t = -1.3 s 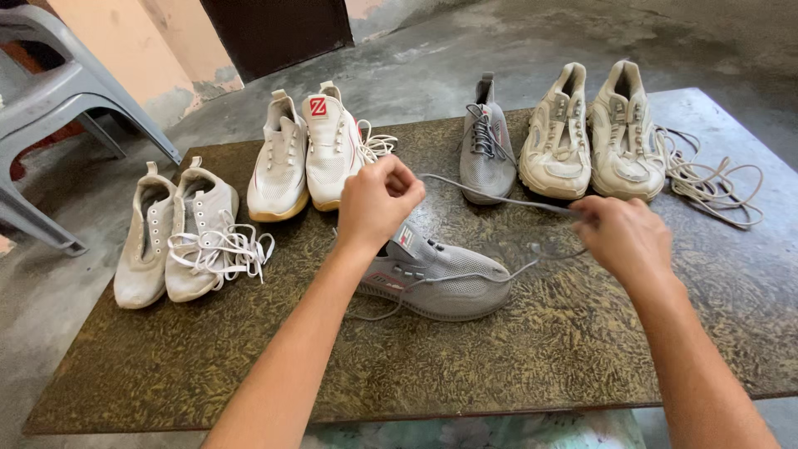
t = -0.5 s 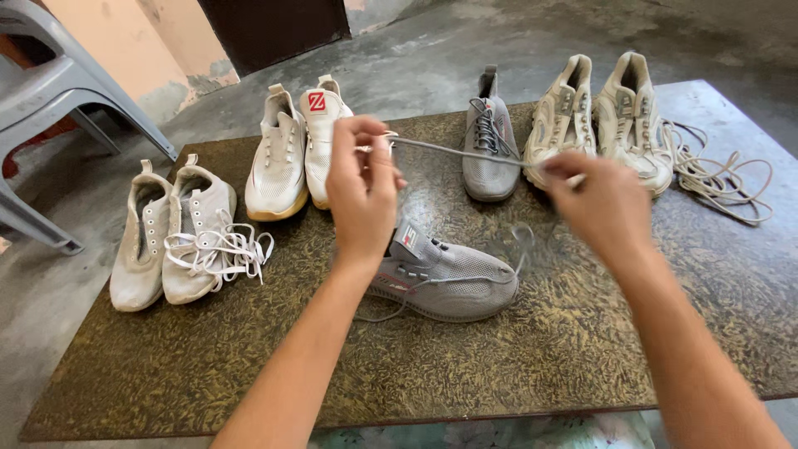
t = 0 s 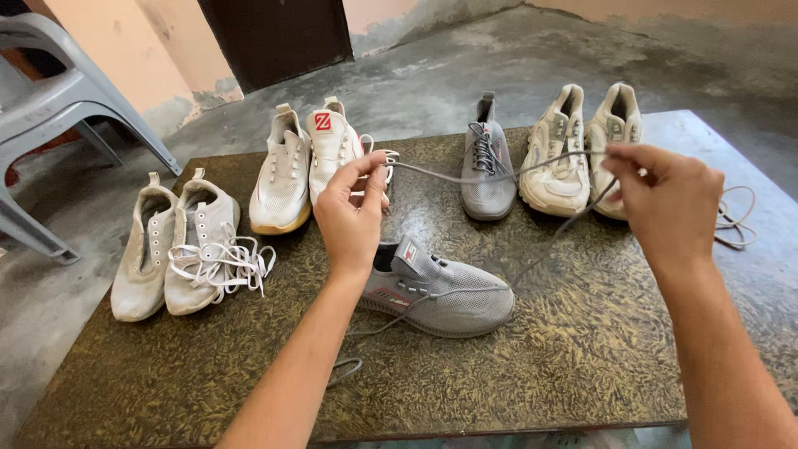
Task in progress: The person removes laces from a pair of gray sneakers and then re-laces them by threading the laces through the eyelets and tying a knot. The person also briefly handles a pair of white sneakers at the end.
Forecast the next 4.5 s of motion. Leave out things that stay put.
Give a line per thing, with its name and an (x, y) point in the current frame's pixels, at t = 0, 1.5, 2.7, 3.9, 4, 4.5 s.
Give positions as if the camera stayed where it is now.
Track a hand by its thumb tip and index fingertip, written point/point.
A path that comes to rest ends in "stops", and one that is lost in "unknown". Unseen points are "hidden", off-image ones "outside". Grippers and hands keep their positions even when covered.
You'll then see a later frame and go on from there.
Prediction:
gray shoelace: (511, 172) (541, 257) (534, 249) (435, 218) (432, 211) (434, 220)
left hand: (381, 168)/(382, 157) (440, 255)/(432, 256) (434, 262)/(420, 258) (423, 169)/(437, 172) (408, 161)/(425, 160) (443, 222)/(438, 235)
right hand: (612, 162)/(610, 153) (464, 269)/(469, 264) (445, 262)/(446, 247) (442, 239)/(440, 224) (437, 239)/(440, 236) (442, 178)/(435, 168)

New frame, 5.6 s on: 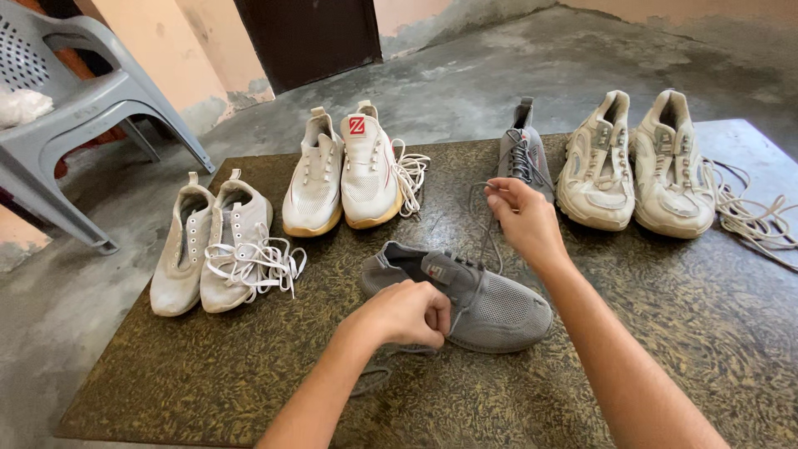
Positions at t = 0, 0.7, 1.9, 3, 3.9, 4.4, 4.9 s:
gray shoelace: (486, 256) (456, 241) (441, 154) (472, 281) (521, 310) (522, 294) (519, 294)
left hand: (433, 346)/(436, 333) (447, 180)/(454, 202) (392, 43)/(412, 44) (442, 245)/(448, 242) (508, 275)/(509, 281) (504, 276)/(509, 268) (450, 280)/(426, 265)
right hand: (489, 198)/(489, 186) (464, 169)/(442, 169) (443, 147)/(427, 159) (499, 297)/(506, 309) (489, 253)/(480, 251) (520, 216)/(511, 206) (535, 216)/(532, 207)

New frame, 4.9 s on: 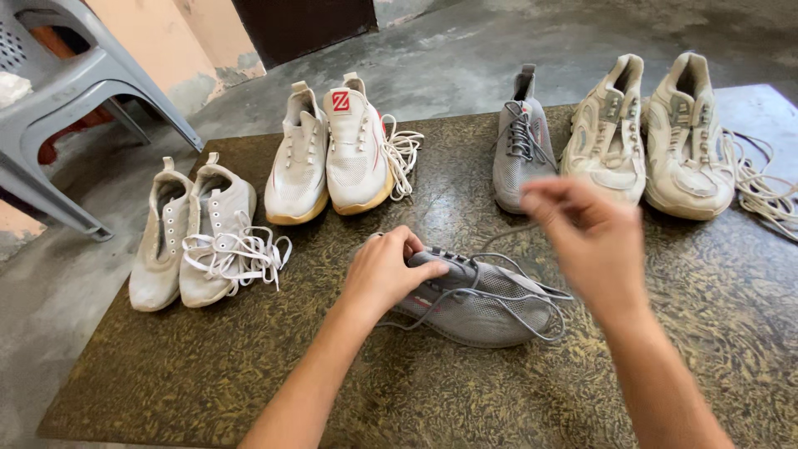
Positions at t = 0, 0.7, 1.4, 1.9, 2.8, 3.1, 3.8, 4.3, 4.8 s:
gray mesh sneaker: (456, 299) (444, 300) (447, 289) (447, 291) (446, 292) (444, 292) (444, 291) (440, 286) (475, 296)
gray shoelace: (511, 289) (491, 276) (490, 280) (488, 281) (487, 281) (485, 281) (484, 277) (487, 270) (499, 316)
left hand: (440, 271)/(415, 255) (449, 245)/(431, 241) (447, 313)/(454, 283) (447, 293)/(447, 281) (440, 299)/(442, 284) (439, 301)/(442, 283) (438, 298)/(442, 284) (437, 285)/(441, 278) (395, 290)/(404, 276)
right hand: (530, 202)/(526, 191) (475, 299)/(476, 291) (488, 300)/(488, 292) (471, 309)/(473, 296) (469, 308)/(474, 300) (469, 308)/(473, 300) (464, 306)/(466, 296) (437, 308)/(444, 296) (388, 289)/(392, 281)

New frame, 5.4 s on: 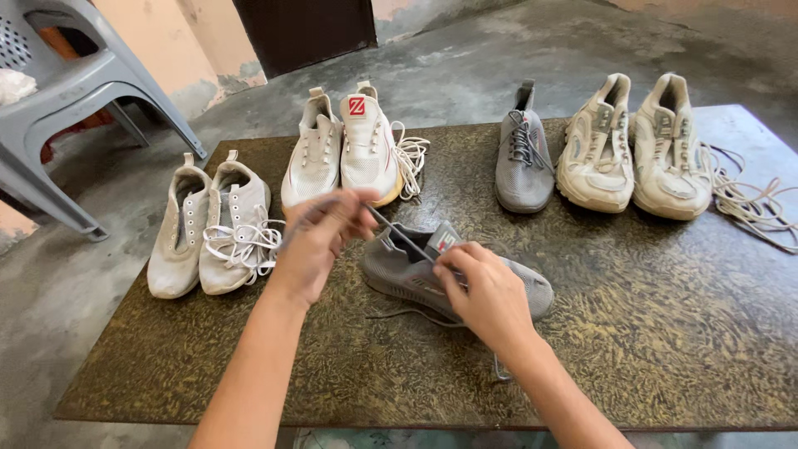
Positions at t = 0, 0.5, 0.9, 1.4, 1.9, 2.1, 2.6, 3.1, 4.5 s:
gray mesh sneaker: (443, 272) (473, 282) stops
gray shoelace: (414, 244) (481, 303) (432, 277) (459, 296) (472, 308) (466, 289) (462, 228) (476, 232) (489, 254)
left hand: (352, 197)/(376, 197) (421, 306)/(435, 279) (384, 230)/(401, 246) (425, 262)/(437, 293) (467, 259)/(478, 274) (473, 242)/(482, 271) (433, 207)/(444, 224) (441, 236)/(449, 234) (480, 245)/(472, 245)
right hand: (436, 269)/(442, 257) (372, 296)/(366, 272) (489, 252)/(488, 228) (474, 315)/(491, 305) (491, 276)/(485, 281) (494, 273)/(482, 235) (537, 246)/(532, 205) (526, 231)/(515, 212) (499, 260)/(503, 252)

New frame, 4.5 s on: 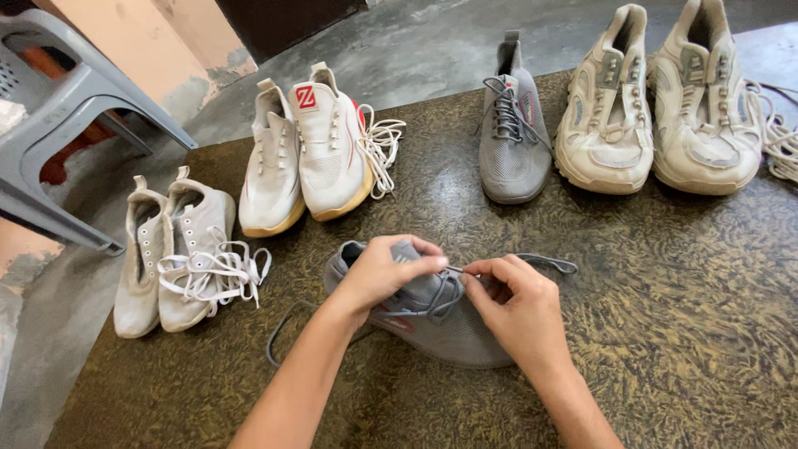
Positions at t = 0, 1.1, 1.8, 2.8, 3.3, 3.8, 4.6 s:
gray shoelace: (454, 274) (442, 275) (431, 267) (419, 230) (432, 189) (429, 253) (429, 253)
left hand: (444, 263)/(440, 259) (429, 266)/(436, 264) (421, 257)/(433, 232) (272, 139)/(315, 128) (382, 214)/(373, 180) (406, 241)/(392, 198) (354, 238)/(377, 227)
right hand: (466, 281)/(471, 270) (451, 275)/(457, 266) (430, 248)/(437, 245) (423, 211)/(436, 231) (434, 114)/(425, 110) (424, 187)/(431, 188) (489, 153)/(506, 137)

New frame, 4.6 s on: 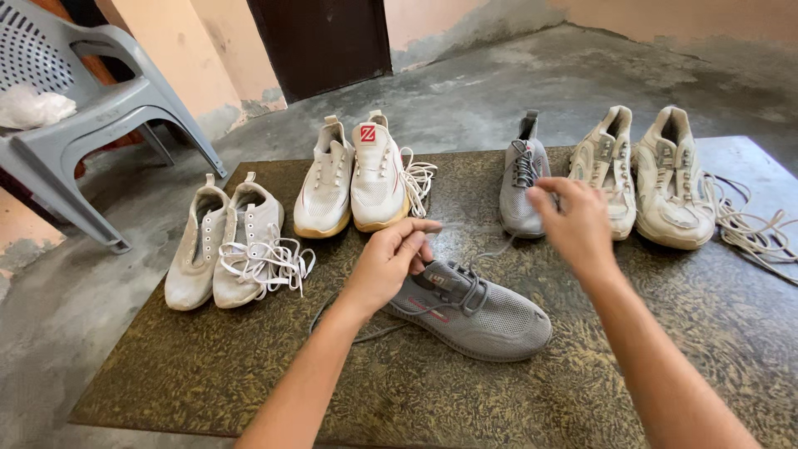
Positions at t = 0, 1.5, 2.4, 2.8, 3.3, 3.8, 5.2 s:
gray shoelace: (474, 256) (467, 292) (469, 291) (468, 291) (467, 290) (472, 279) (436, 312)
left hand: (424, 235)/(440, 230) (450, 263)/(439, 249) (442, 306)/(444, 262) (443, 306)/(446, 264) (442, 298)/(448, 263) (436, 294)/(444, 266) (402, 310)/(411, 315)
right hand: (524, 189)/(536, 180) (471, 301)/(471, 293) (468, 312)/(470, 304) (467, 313)/(469, 305) (459, 313)/(461, 304) (435, 315)/(444, 305) (374, 355)/(380, 338)

